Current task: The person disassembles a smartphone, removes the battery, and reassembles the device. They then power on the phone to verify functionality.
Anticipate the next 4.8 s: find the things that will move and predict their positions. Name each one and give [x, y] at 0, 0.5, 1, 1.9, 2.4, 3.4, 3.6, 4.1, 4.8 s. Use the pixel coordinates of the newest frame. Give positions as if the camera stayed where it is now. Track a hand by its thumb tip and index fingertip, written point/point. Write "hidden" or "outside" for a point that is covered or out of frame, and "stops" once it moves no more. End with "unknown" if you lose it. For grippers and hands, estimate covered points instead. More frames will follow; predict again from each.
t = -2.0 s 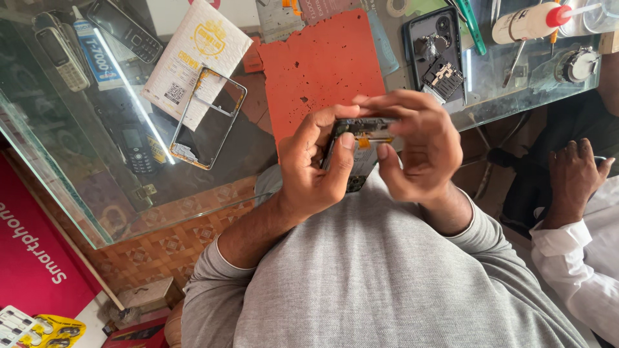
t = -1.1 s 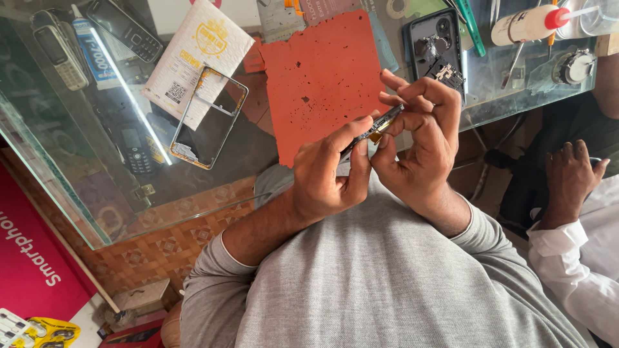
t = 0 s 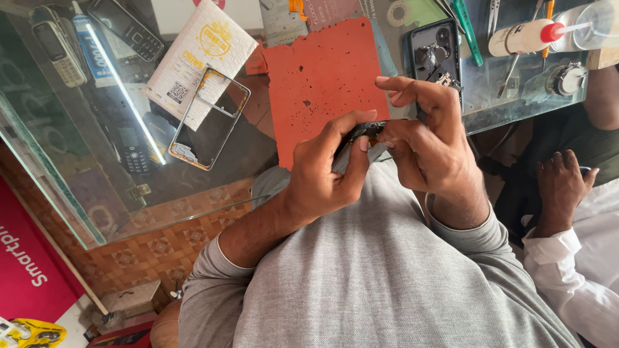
opened smartphone with exposed battery: [366, 137] [366, 137] [368, 145] [378, 148] [376, 147] [368, 140] [368, 140] [383, 145] [389, 157]
left hand: [363, 139]/[367, 114] [361, 139]/[367, 115] [366, 147]/[372, 124] [367, 148]/[378, 126] [372, 151]/[374, 132] [359, 137]/[362, 112] [360, 144]/[363, 118] [366, 151]/[377, 130] [373, 159]/[385, 138]
right hand: [386, 131]/[387, 133] [392, 129]/[392, 123] [387, 135]/[397, 126] [380, 148]/[397, 133] [378, 150]/[395, 132] [371, 145]/[384, 133] [378, 135]/[389, 130] [387, 154]/[405, 131] [391, 158]/[403, 142]

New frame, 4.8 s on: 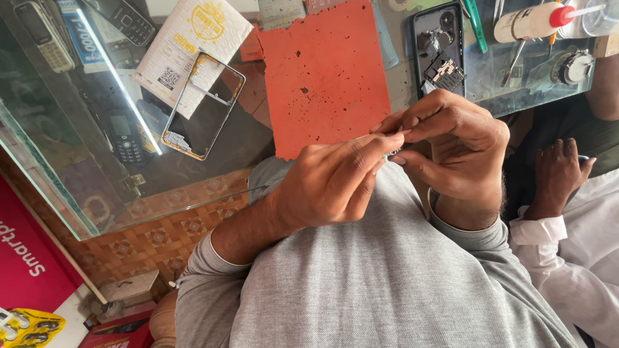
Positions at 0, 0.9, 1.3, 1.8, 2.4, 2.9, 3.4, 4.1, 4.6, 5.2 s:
opened smartphone with exposed battery: [392, 154] [379, 139] [380, 140] [380, 142] [378, 137] [377, 137] [376, 137] [379, 140] [379, 140] [386, 150]
left hand: [375, 155]/[388, 134] [378, 151]/[382, 114] [375, 151]/[379, 111] [377, 153]/[381, 113] [376, 148]/[379, 111] [375, 146]/[378, 116] [378, 144]/[378, 117] [374, 150]/[380, 118] [377, 150]/[381, 118] [377, 160]/[384, 127]
right hand: [394, 154]/[407, 137] [394, 143]/[399, 136] [399, 146]/[404, 135] [399, 147]/[403, 136] [388, 145]/[399, 130] [386, 145]/[399, 129] [389, 149]/[397, 133] [390, 149]/[399, 136] [388, 148]/[400, 136] [385, 155]/[402, 141]

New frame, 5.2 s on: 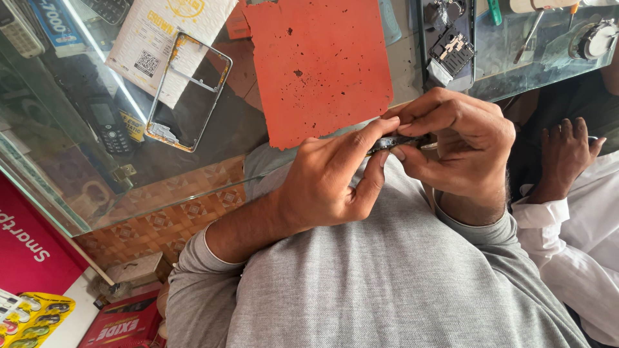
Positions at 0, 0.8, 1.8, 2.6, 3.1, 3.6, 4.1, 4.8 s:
opened smartphone with exposed battery: [390, 143] [391, 172] [390, 166] [386, 145] [360, 104] [330, 85] [313, 81] [310, 84]
small black speaker module: [442, 11] [442, 11] [442, 11] [442, 11] [442, 11] [442, 11] [442, 11] [449, 60]
left hand: [380, 154]/[389, 119] [363, 160]/[391, 146] [371, 157]/[391, 143] [376, 149]/[383, 124] [361, 111]/[362, 86] [342, 107]/[332, 44] [325, 101]/[325, 43] [386, 86]/[391, 36]
right hand: [389, 148]/[408, 133] [392, 171]/[416, 155] [389, 154]/[410, 145] [385, 139]/[400, 125] [372, 109]/[381, 92] [401, 60]/[401, 51] [446, 31]/[459, 8] [450, 45]/[458, 24]

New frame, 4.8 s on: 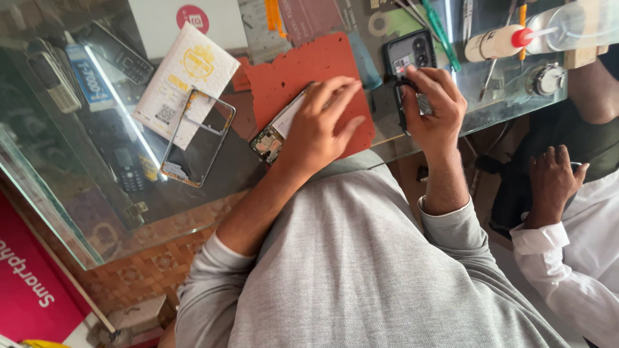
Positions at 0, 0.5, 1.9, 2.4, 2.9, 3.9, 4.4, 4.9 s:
opened smartphone with exposed battery: [287, 122] [287, 122] [287, 122] [307, 120] [300, 120] stops
small black speaker module: [401, 97] [406, 78] [352, 132] [337, 111] [328, 108] stops
left hand: [360, 121]/[357, 82] [400, 74]/[399, 67] [342, 130]/[340, 127] [331, 143]/[312, 107] [324, 141]/[313, 107] stops
right hand: [408, 86]/[410, 70] [399, 84]/[405, 78] [341, 156]/[343, 128] [349, 121]/[345, 109] [341, 131]/[336, 113] [340, 127]/[340, 123] stops

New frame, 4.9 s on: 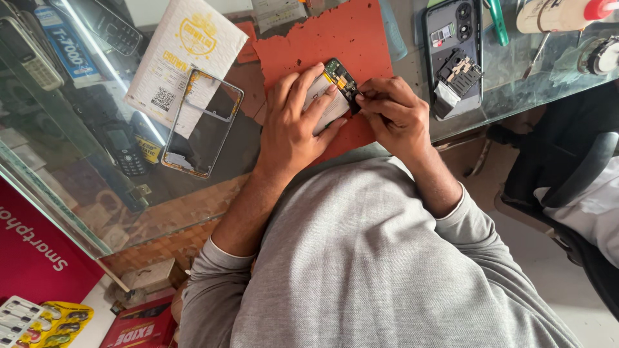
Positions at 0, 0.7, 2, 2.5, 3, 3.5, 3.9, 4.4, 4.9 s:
opened smartphone with exposed battery: [320, 102] [320, 101] [319, 100] [324, 96] [322, 95] [320, 85] [325, 91] [327, 97] [327, 90]
small black speaker module: [351, 94] [352, 95] [347, 90] [350, 93] [351, 102] [351, 85] [353, 80] [354, 84] [361, 77]
left hand: [342, 122]/[334, 88] [343, 120]/[334, 88] [340, 117]/[334, 83] [342, 117]/[343, 78] [336, 112]/[337, 73] [341, 104]/[340, 66] [344, 119]/[331, 71] [339, 118]/[328, 76] [339, 111]/[320, 64]
right hand: [364, 106]/[360, 100] [361, 101]/[362, 103] [356, 110]/[353, 92] [357, 110]/[351, 91] [358, 112]/[358, 98] [359, 98]/[353, 76] [360, 92]/[356, 71] [349, 89]/[344, 69] [366, 100]/[351, 70]

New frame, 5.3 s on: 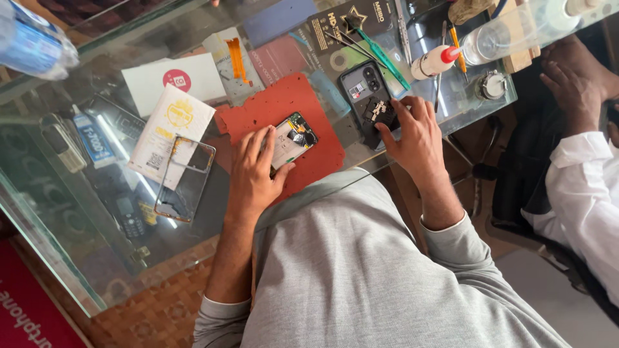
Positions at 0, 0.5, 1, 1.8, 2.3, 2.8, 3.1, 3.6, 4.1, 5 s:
opened smartphone with exposed battery: [282, 146] [261, 151] [269, 156] [278, 149] [280, 145] [284, 144] [283, 144] [269, 152] [268, 154] [285, 162]
black motherboard cover plate: [379, 114] [365, 122] [386, 107] [339, 125] [335, 125] [337, 125] [335, 125] [260, 155] [248, 165] [265, 176]
left hand: [294, 166]/[272, 128] [294, 159]/[267, 128] [257, 168]/[238, 149] [277, 184]/[267, 158] [287, 171]/[275, 148] [292, 166]/[284, 142] [287, 161]/[284, 137] [222, 183]/[218, 172] [246, 185]/[238, 172] [268, 191]/[259, 173]
right hand: [381, 126]/[394, 100] [365, 126]/[379, 108] [387, 104]/[389, 97] [335, 138]/[335, 119] [329, 140]/[326, 120] [331, 141]/[330, 119] [332, 135]/[328, 114] [272, 176]/[255, 163] [264, 180]/[243, 172] [264, 171]/[261, 161]

